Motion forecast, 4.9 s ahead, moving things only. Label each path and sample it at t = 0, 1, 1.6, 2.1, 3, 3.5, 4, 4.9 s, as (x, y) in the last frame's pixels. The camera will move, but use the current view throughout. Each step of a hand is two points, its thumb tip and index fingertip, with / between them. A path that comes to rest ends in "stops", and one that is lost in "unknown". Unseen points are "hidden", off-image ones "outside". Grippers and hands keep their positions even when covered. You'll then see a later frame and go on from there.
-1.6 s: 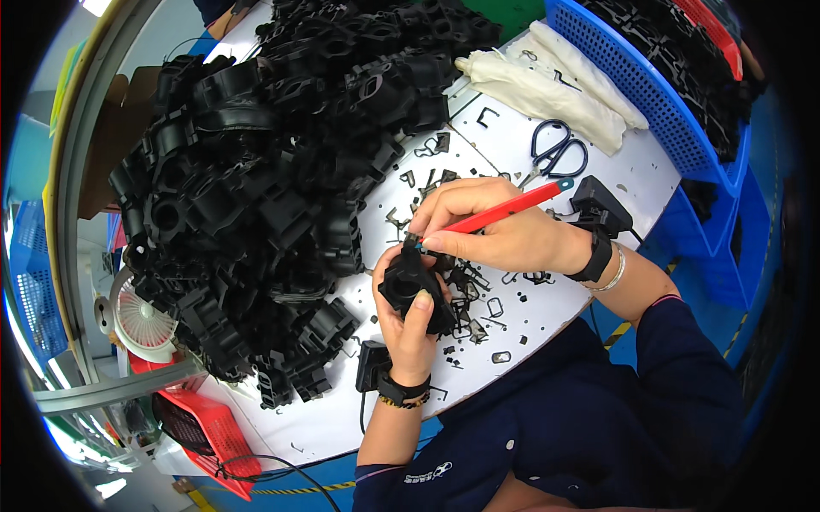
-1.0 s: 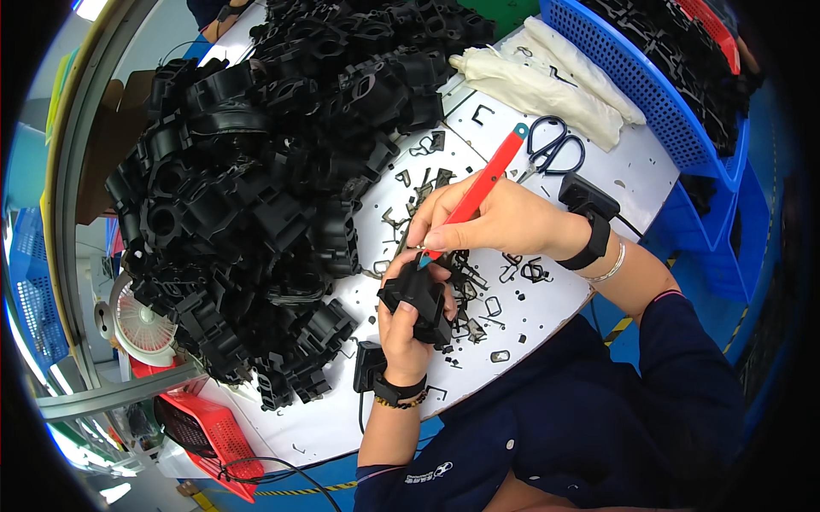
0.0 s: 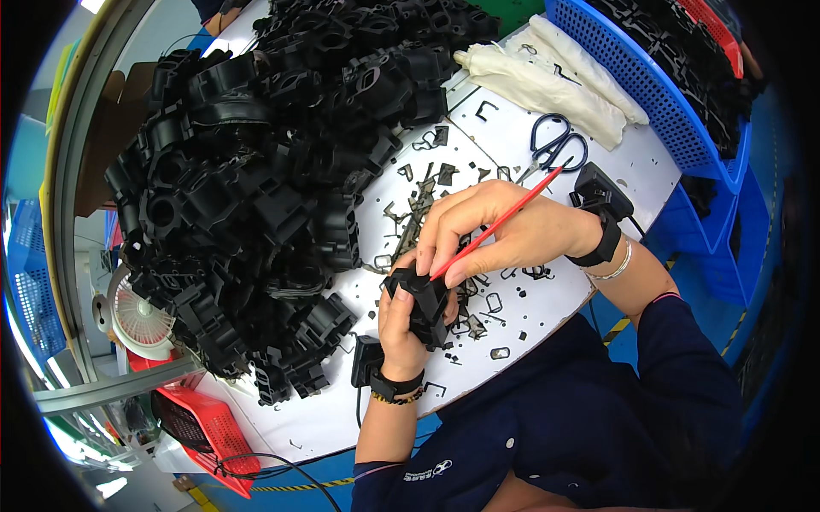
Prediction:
red-handled trimming knife: (500, 221) (508, 255) (503, 204) (467, 252) (471, 237) (473, 234) (482, 243) (470, 240)
black molded plastic housing: (420, 303) (420, 301) (425, 298) (412, 297) (431, 268) (394, 251) (392, 260) (382, 280)
left hand: (403, 286)/(427, 249) (404, 281)/(428, 251) (404, 287)/(428, 251) (373, 279)/(431, 263) (419, 296)/(410, 235) (381, 310)/(372, 251) (385, 304)/(378, 252) (346, 287)/(385, 242)
right hand: (451, 289)/(449, 275) (443, 293)/(446, 276) (442, 188)/(444, 177) (440, 256)/(421, 247) (425, 255)/(411, 216) (435, 266)/(439, 237) (427, 254)/(414, 217) (415, 234)/(402, 216)

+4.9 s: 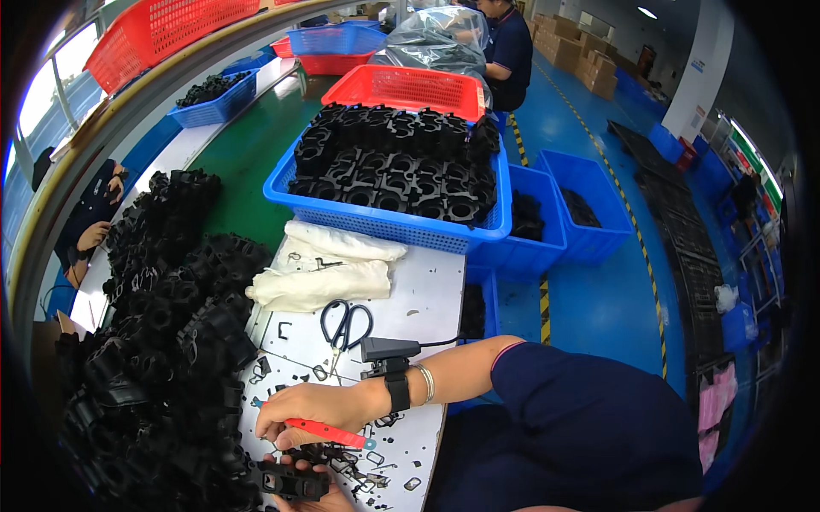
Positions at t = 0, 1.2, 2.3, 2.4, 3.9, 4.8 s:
red-handled trimming knife: (320, 430) (327, 432) (320, 402) (318, 403) (336, 434) (311, 384)
black molded plastic housing: (290, 481) (291, 480) (296, 481) (296, 481) (301, 471) (305, 471)
left hand: (266, 496)/(275, 455) (264, 498)/(273, 457) (263, 491)/(276, 455) (264, 491)/(276, 455) (275, 484)/(281, 452) (333, 477)/(275, 474)
right hand: (278, 445)/(267, 436) (327, 480)/(321, 473) (282, 426)/(282, 418) (282, 427)/(282, 419) (287, 430)/(288, 425) (274, 413)/(279, 405)

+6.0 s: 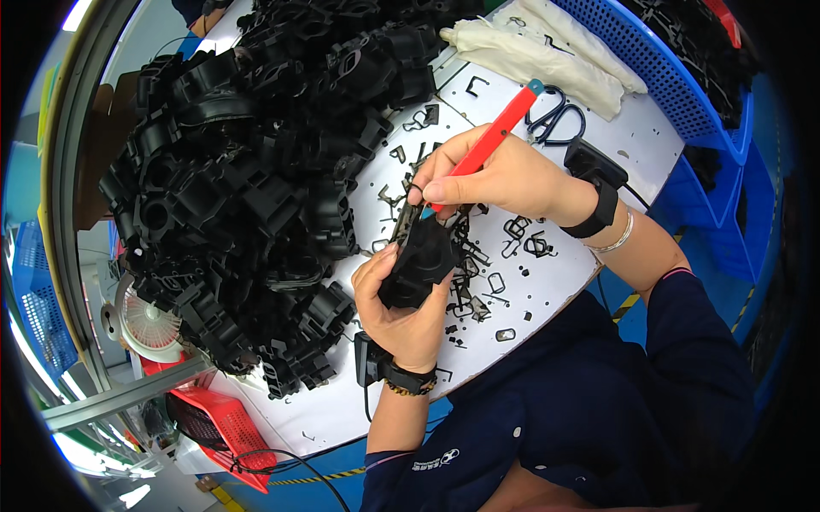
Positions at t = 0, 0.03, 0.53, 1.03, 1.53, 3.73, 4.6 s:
red-handled trimming knife: (482, 150) (482, 147) (498, 135) (504, 173) (545, 145) hidden (582, 122)
black molded plastic housing: (419, 262) (419, 263) (414, 258) (418, 257) (421, 161) hidden hidden
left hand: (449, 268)/(394, 257) (450, 269)/(393, 257) (445, 266)/(390, 252) (443, 268)/(392, 253) (426, 284)/(327, 261) (405, 495)/(427, 485) (383, 408)/(393, 391)
right hand: (428, 198)/(440, 205) (428, 197)/(440, 205) (429, 159)/(422, 159) (434, 180)/(438, 159) (452, 130)/(440, 137) unknown

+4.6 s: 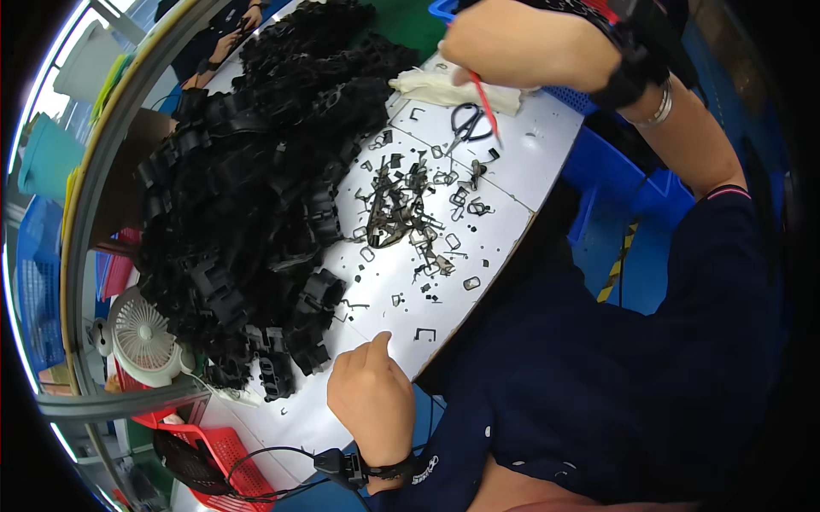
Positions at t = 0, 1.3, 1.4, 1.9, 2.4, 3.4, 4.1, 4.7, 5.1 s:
red-handled trimming knife: (482, 96) (495, 251) (480, 248) (369, 321) (378, 349) (394, 272) (410, 201) (369, 94) (472, 184)
left hand: (379, 360)/(386, 339) (520, 303)/(461, 258) (468, 306)/(461, 282) (369, 328)/(367, 324) (375, 346)/(380, 347) (385, 297)/(382, 282) (415, 260)/(408, 257) (409, 242)/(395, 251) (376, 227)/(375, 189)
right hand: (459, 76)/(473, 59) (495, 243)/(502, 236) (486, 250)/(485, 234) (474, 256)/(468, 251) (486, 229)/(482, 223) (557, 253)/(555, 236) (410, 225)/(393, 221) (362, 117)/(367, 100) (430, 219)/(455, 198)

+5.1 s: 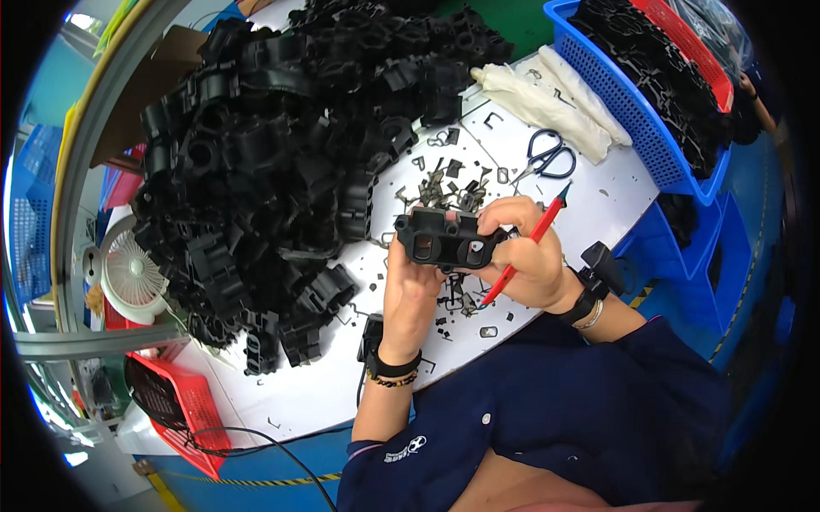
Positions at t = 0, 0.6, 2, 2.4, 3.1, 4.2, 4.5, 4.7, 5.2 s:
red-handled trimming knife: (525, 247) (512, 263) (534, 261) (530, 244) (518, 262) (522, 263) (518, 269) (522, 271) (528, 252)
black molded plastic housing: (447, 241) (444, 268) (419, 264) (416, 264) (417, 263) (418, 267) (415, 270) (420, 268) (428, 274)
left hand: (408, 273)/(416, 214) (454, 278)/(458, 257) (425, 257)/(411, 238) (411, 259)/(419, 240) (420, 262)/(414, 240) (438, 268)/(416, 240) (453, 270)/(409, 241) (440, 267)/(410, 239) (405, 268)/(428, 237)
right hand: (467, 266)/(503, 260) (469, 301)/(465, 252) (490, 252)/(480, 266) (494, 235)/(478, 263) (473, 261)/(469, 251) (469, 276)/(471, 260) (464, 280)/(472, 272) (473, 274)/(483, 266) (481, 247)/(467, 245)

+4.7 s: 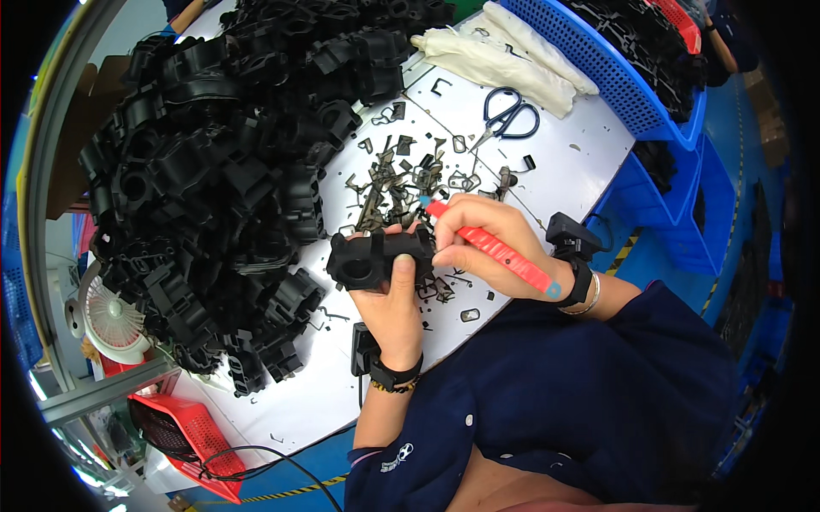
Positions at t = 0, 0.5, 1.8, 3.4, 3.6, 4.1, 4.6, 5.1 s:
red-handled trimming knife: (492, 247) (496, 225) (491, 240) (478, 203) (500, 200) (507, 218) (503, 202) (516, 222)
black molded plastic housing: (381, 260) (391, 264) (405, 271) (426, 283) (416, 279) (415, 277) (425, 293) (432, 299)
left hand: (401, 255)/(366, 229) (363, 263)/(385, 223) (368, 254)/(398, 227) (422, 279)/(425, 227) (418, 277)/(419, 223) (421, 273)/(420, 220) (421, 280)/(447, 243) (428, 283)/(455, 250)
right hand: (437, 258)/(447, 248) (441, 228)/(426, 227) (433, 249)/(437, 257) (448, 213)/(440, 228) (443, 225)/(441, 219) (444, 236)/(442, 226) (447, 261)/(448, 251) (456, 274)/(459, 265)

